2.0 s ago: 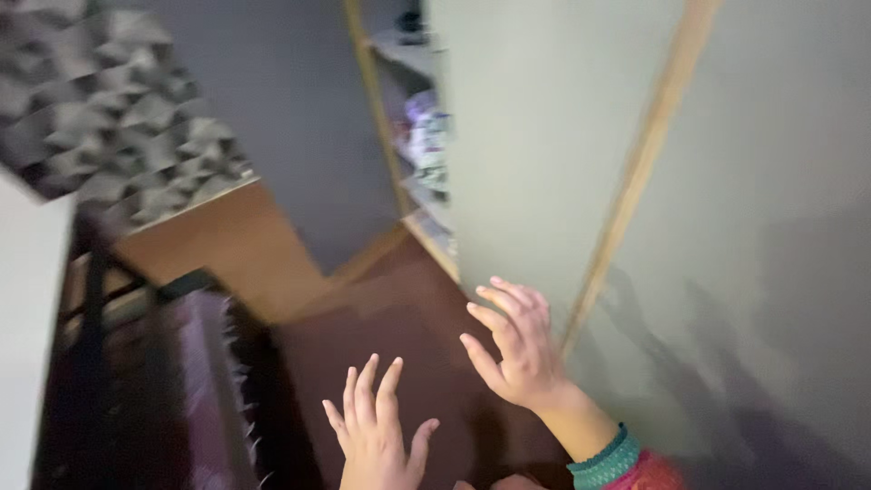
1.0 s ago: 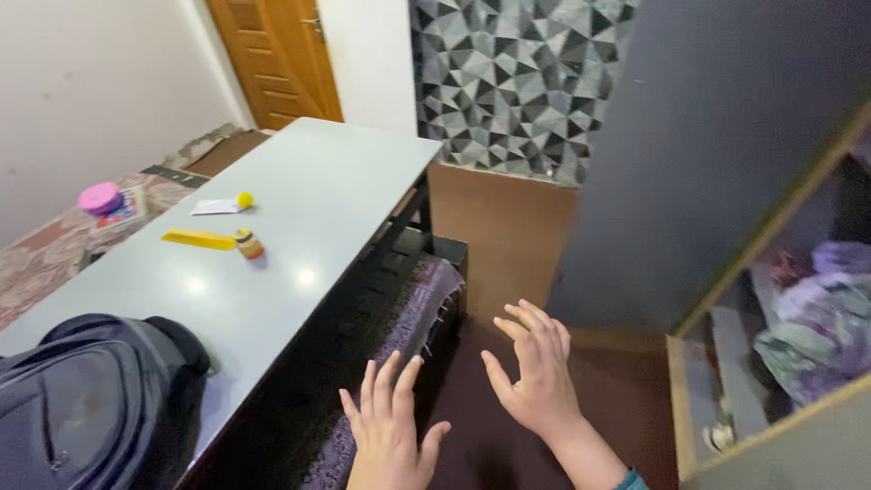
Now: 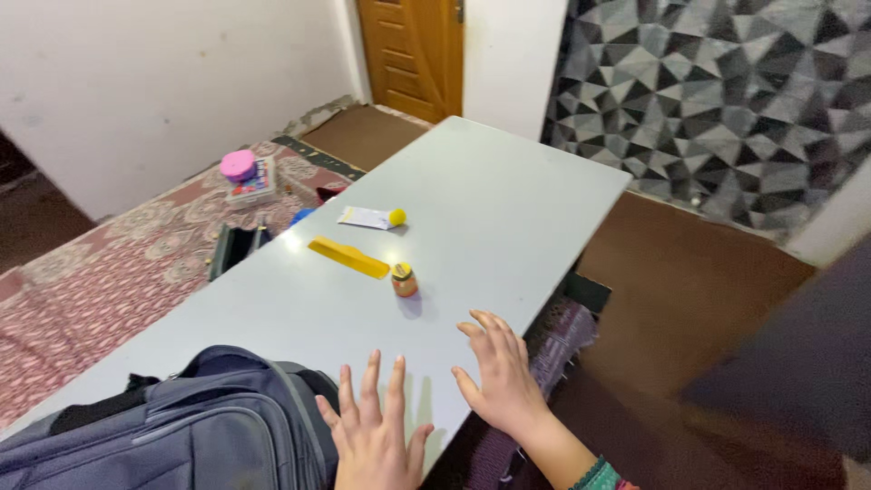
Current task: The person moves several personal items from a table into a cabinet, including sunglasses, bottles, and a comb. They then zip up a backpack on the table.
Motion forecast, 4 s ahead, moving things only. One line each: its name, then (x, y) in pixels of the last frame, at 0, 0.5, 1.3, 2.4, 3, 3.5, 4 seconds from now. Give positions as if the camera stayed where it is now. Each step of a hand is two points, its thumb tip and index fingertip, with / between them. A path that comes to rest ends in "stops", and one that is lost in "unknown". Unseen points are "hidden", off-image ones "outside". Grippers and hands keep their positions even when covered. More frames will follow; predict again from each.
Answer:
small orange jar with yellow lid: (404, 280) (388, 288) (477, 304) outside hidden hidden hidden
left hand: (432, 432)/(400, 351) (388, 424)/(338, 356) (459, 438)/(441, 350) outside unknown
right hand: (457, 370)/(463, 325) (388, 317)/(385, 273) (469, 320)/(481, 288) unknown

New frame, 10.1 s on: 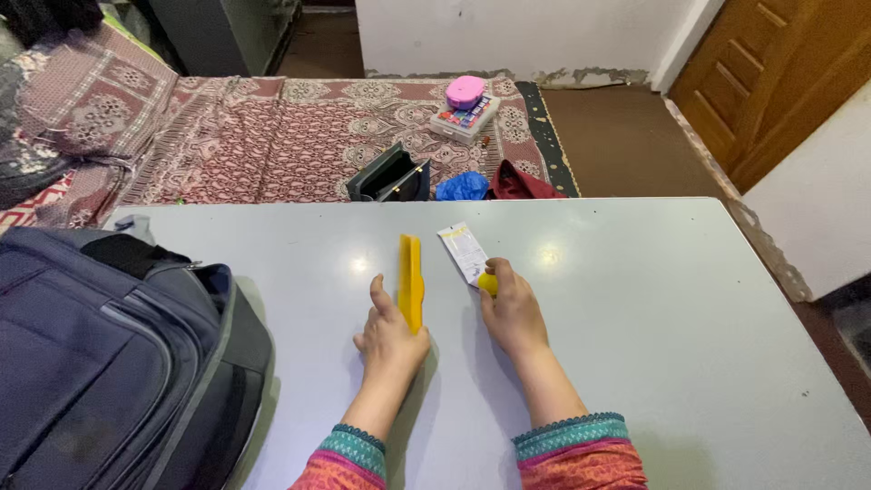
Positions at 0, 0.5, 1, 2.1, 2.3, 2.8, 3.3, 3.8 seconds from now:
yellow comb: (411, 283) (384, 339) outside hidden hidden hidden hidden hidden
white tube with yellow cap: (468, 257) (439, 294) outside hidden hidden hidden hidden hidden
left hand: (421, 329)/(375, 277) (366, 373)/(330, 329) outside unknown
right hand: (483, 291)/(491, 264) (462, 325)/(477, 298) outside unknown

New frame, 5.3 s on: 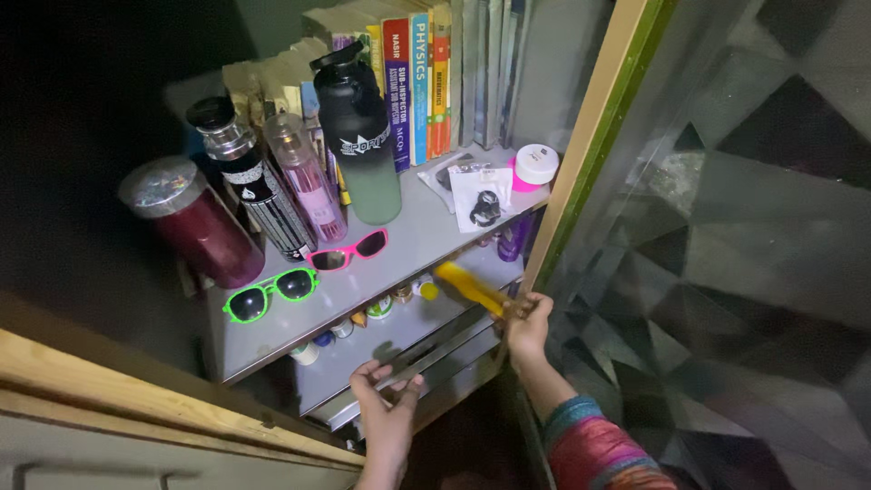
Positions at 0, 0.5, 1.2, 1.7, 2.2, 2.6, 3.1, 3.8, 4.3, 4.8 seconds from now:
yellow comb: (472, 289) (484, 285) (480, 278) (499, 278) hidden hidden hidden hidden hidden hidden
left hand: (417, 380)/(377, 361) (409, 388)/(369, 375) (390, 410)/(347, 403) (397, 418)/(352, 417) outside unknown
right hand: (508, 305)/(525, 297) (499, 300)/(517, 290) (482, 282)/(503, 272) (437, 335)/(450, 325) outside outside unknown

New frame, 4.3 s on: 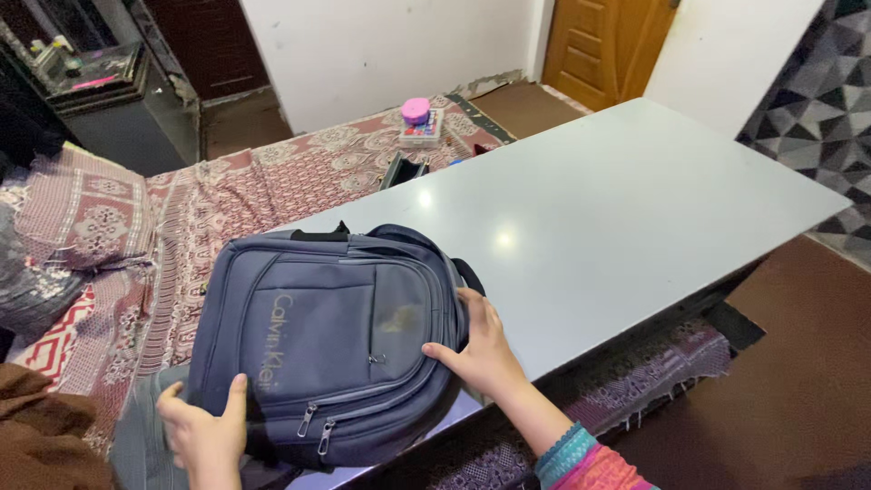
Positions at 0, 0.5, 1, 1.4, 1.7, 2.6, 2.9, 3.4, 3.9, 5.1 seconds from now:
blue-gray backpack: (331, 347) (372, 310) (514, 235) (510, 229) (511, 222) (499, 225) stops
left hand: (244, 378)/(170, 385) (298, 351)/(236, 340) (452, 276)/(417, 250) (531, 274)/(508, 240) (548, 285)/(525, 242) (539, 285)/(532, 249) (537, 287)/(531, 256) (537, 288)/(531, 258) (475, 281)/(465, 251) (480, 294)/(479, 257)
right hand: (429, 348)/(463, 289) (481, 285)/(502, 252) (602, 227)/(620, 202) (580, 241)/(580, 210) (547, 258)/(537, 228) (536, 253)/(528, 217) (540, 233)/(540, 203) (537, 196)/(545, 168) (524, 240)/(524, 213) (498, 288)/(497, 260)

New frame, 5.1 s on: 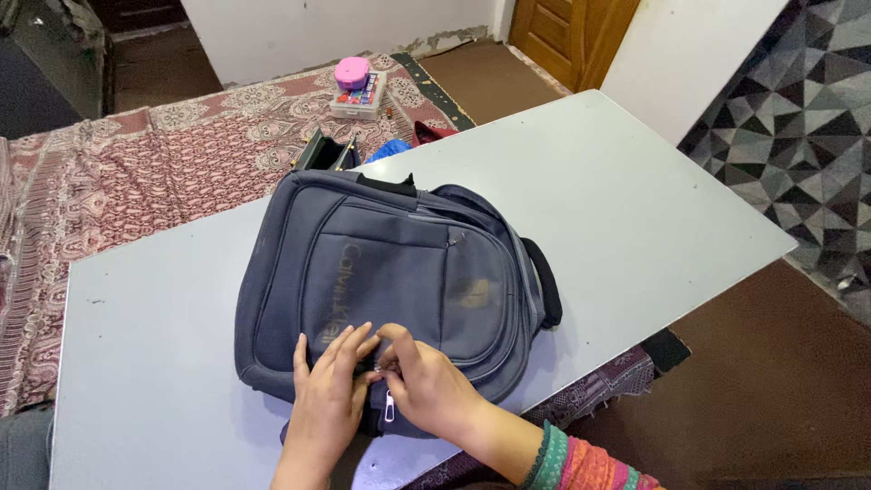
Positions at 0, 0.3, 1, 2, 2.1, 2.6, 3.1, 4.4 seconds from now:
blue-gray backpack: (392, 293) (397, 297) (408, 299) (373, 303) (369, 302) (354, 303) (339, 315) (331, 311)
left hand: (367, 373)/(364, 328) (380, 371)/(359, 327) (380, 369)/(353, 318) (447, 380)/(436, 333) (439, 383)/(427, 337) (390, 375)/(377, 377) (404, 388)/(390, 398) (319, 438)/(292, 385)
right hand: (387, 371)/(386, 336) (419, 371)/(419, 340) (547, 323)/(558, 301) (501, 318)/(513, 300) (497, 297)/(509, 275) (467, 241)/(483, 217) (392, 200)/(383, 165) (356, 415)/(355, 377)

